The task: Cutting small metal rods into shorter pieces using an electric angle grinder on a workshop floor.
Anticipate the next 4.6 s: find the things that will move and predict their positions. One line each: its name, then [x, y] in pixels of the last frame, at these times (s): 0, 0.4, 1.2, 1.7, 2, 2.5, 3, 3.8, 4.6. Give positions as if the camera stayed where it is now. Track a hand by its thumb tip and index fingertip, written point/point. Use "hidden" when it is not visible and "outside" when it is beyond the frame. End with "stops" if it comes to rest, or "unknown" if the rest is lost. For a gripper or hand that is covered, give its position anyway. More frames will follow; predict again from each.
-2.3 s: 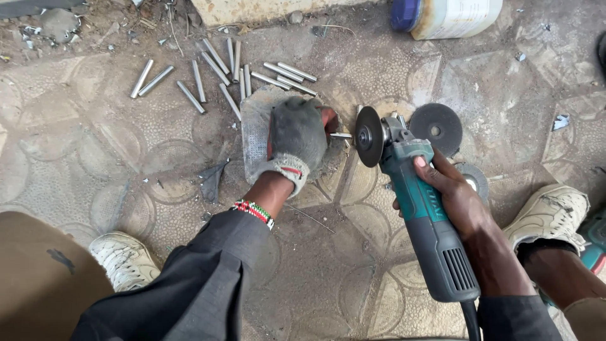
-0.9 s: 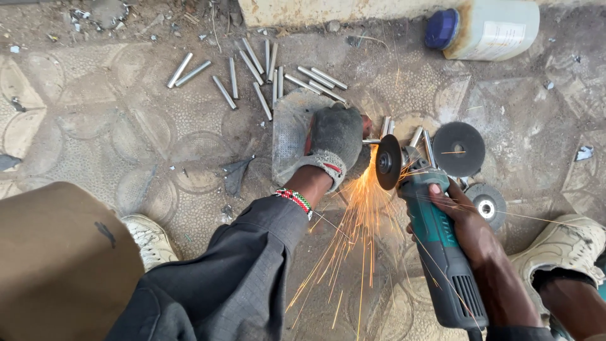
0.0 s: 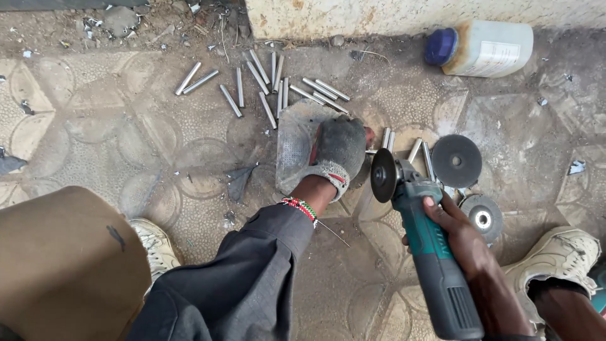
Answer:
teal and grey angle grinder: [428, 246] [432, 246] [433, 245] [428, 240] [422, 238] [470, 214] [502, 202] [472, 199] [475, 195]
short silver metal rod: [370, 152] [373, 157] [373, 154] [373, 152] [371, 153] [379, 148] [380, 172] stops
short silver metal rod: [332, 90] [332, 90] [332, 90] [332, 90] [332, 90] [332, 90] hidden hidden [351, 101]
left hand: [358, 152]/[358, 144] [358, 151]/[356, 141] [355, 150]/[358, 146] [354, 151]/[361, 150] [357, 149]/[356, 144] [359, 142]/[369, 145] [356, 92]/[363, 74] [345, 86]/[344, 78] [324, 92]/[334, 85]
right hand: [425, 200]/[421, 190] [422, 198]/[430, 183] [430, 196]/[421, 186] [428, 194]/[420, 185] [424, 192]/[421, 180] [483, 175]/[471, 164] [525, 158]/[504, 157] [493, 155]/[469, 159] [498, 152]/[471, 154]

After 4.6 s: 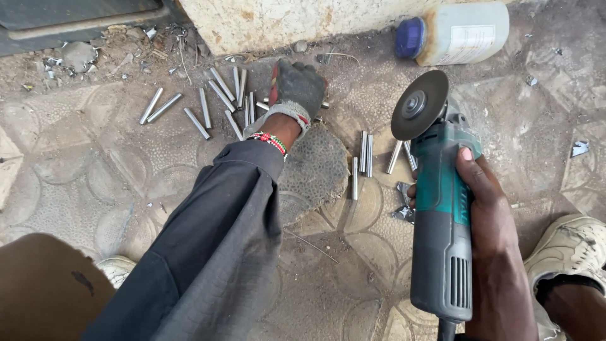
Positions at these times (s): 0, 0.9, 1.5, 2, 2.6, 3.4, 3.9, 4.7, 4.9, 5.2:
teal and grey angle grinder: [442, 201] [430, 233] [426, 233] [430, 238] [416, 243] [402, 256] [400, 245] [395, 247] [398, 241] [402, 237]
short silver metal rod: [320, 103] [323, 153] [330, 168] [325, 163] [333, 159] [334, 160] [333, 159] [335, 166] [338, 161] [338, 157]
left hand: [290, 97]/[301, 88] [305, 157]/[331, 144] [302, 172]/[335, 156] [310, 159]/[322, 157] [329, 155]/[330, 153] [331, 153]/[325, 156] [325, 155]/[324, 157] [325, 162]/[329, 157] [326, 162]/[329, 154] [337, 157]/[331, 156]
right hand: [460, 150]/[435, 153] [441, 176]/[424, 169] [432, 179]/[413, 170] [440, 187]/[416, 176] [410, 187]/[408, 177] [390, 204]/[389, 198] [378, 194]/[384, 175] [379, 194]/[388, 178] [382, 196]/[391, 181] [386, 195]/[395, 180]

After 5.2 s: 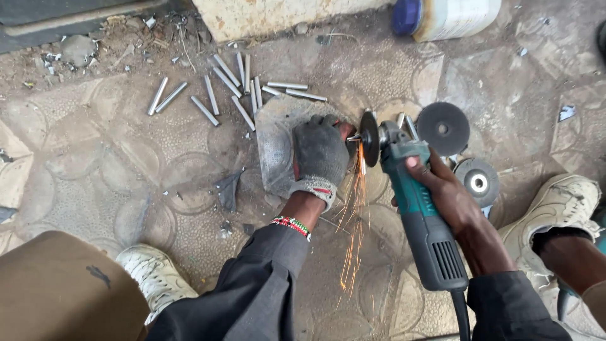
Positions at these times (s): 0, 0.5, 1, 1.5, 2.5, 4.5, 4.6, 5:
teal and grey angle grinder: [419, 206] [436, 198] [444, 192] [441, 200] [434, 211] [420, 224] stops
short silver metal rod: [353, 138] [354, 138] [340, 161] [349, 140] [355, 140] [353, 136] stops
left hand: [351, 139]/[345, 138] [345, 137]/[346, 129] [347, 136]/[342, 128] [336, 150]/[327, 144] [341, 139]/[351, 133] [309, 131]/[319, 118] [333, 143]/[340, 123] [339, 133]/[336, 132]
right hand: [404, 168]/[406, 156] [437, 150]/[430, 135] [444, 148]/[434, 131] [442, 154]/[432, 138] [428, 168]/[427, 150] [414, 177]/[403, 168] [415, 178]/[404, 171] [414, 182]/[402, 177]

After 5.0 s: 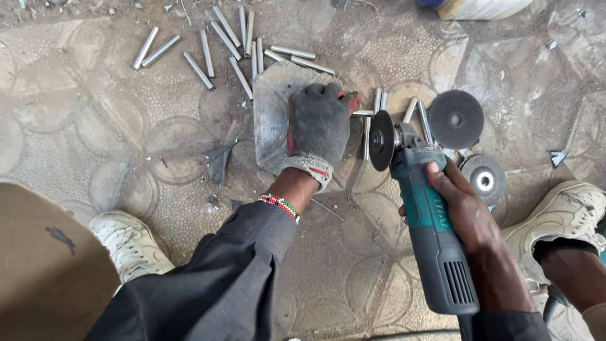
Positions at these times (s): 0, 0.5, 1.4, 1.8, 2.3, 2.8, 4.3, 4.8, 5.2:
teal and grey angle grinder: [429, 218] [429, 219] [431, 216] [436, 211] [434, 208] [440, 211] [431, 214] [429, 205] [430, 196]
left hand: [349, 108]/[346, 107] [333, 114]/[351, 103] [336, 119]/[345, 110] [324, 116]/[341, 103] [340, 116]/[343, 107] [312, 102]/[314, 90] [327, 117]/[336, 107] [333, 118]/[341, 107] [339, 115]/[345, 105]
right hand: [429, 170]/[415, 163] [430, 167]/[416, 162] [431, 160]/[414, 157] [435, 152]/[420, 145] [432, 147]/[417, 141] [442, 149]/[423, 149] [429, 156]/[417, 152] [432, 149]/[415, 144] [431, 141]/[417, 141]

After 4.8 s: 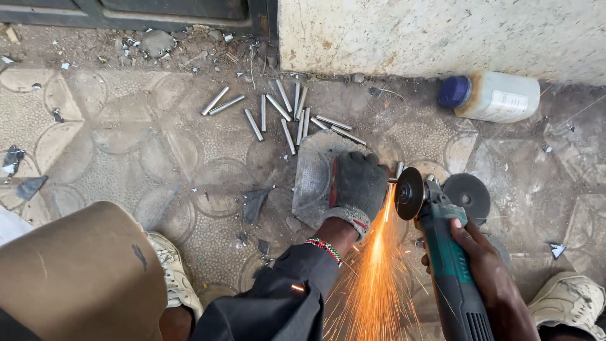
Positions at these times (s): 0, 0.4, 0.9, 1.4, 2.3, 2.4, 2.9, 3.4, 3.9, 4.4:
teal and grey angle grinder: [448, 269] [449, 261] [434, 260] [445, 267] [445, 273] [443, 277] [439, 278] [442, 273] [444, 268] [443, 262]
left hand: [365, 178]/[372, 170] [371, 177]/[376, 169] [347, 165]/[348, 160] [366, 175]/[378, 178] [367, 176]/[378, 180] [367, 177]/[377, 181] [368, 180]/[377, 181] [367, 185]/[374, 183] [370, 187]/[376, 180] [371, 182]/[375, 178]
right hand: [453, 221]/[437, 214] [453, 214]/[439, 212] [438, 219]/[427, 215] [452, 221]/[438, 215] [453, 230]/[439, 221] [451, 229]/[442, 217] [444, 230]/[431, 224] [443, 228]/[433, 218] [446, 223]/[433, 213] [447, 218]/[434, 209]

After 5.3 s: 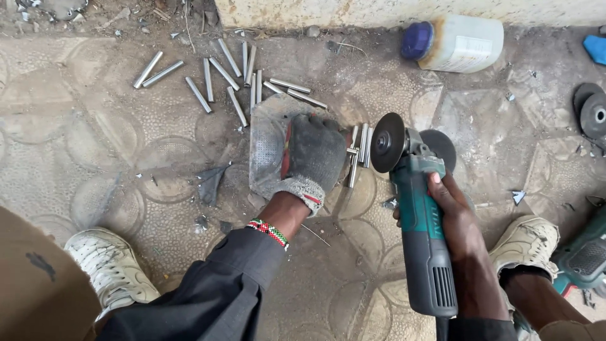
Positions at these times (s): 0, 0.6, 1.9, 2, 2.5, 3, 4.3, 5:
teal and grey angle grinder: [421, 223] [402, 240] [406, 227] [406, 229] [401, 232] [416, 223] [399, 239] [399, 236]
left hand: [329, 140]/[330, 141] [330, 133]/[330, 131] [339, 133]/[342, 130] [339, 133]/[343, 130] [344, 132]/[348, 130] [301, 123]/[303, 119] [323, 147]/[339, 142] [322, 150]/[339, 137]
right hand: [431, 174]/[422, 158] [405, 196]/[394, 184] [409, 181]/[399, 173] [408, 181]/[398, 174] [403, 185]/[396, 171] [423, 175]/[414, 162] [398, 194]/[392, 181] [400, 190]/[391, 179]

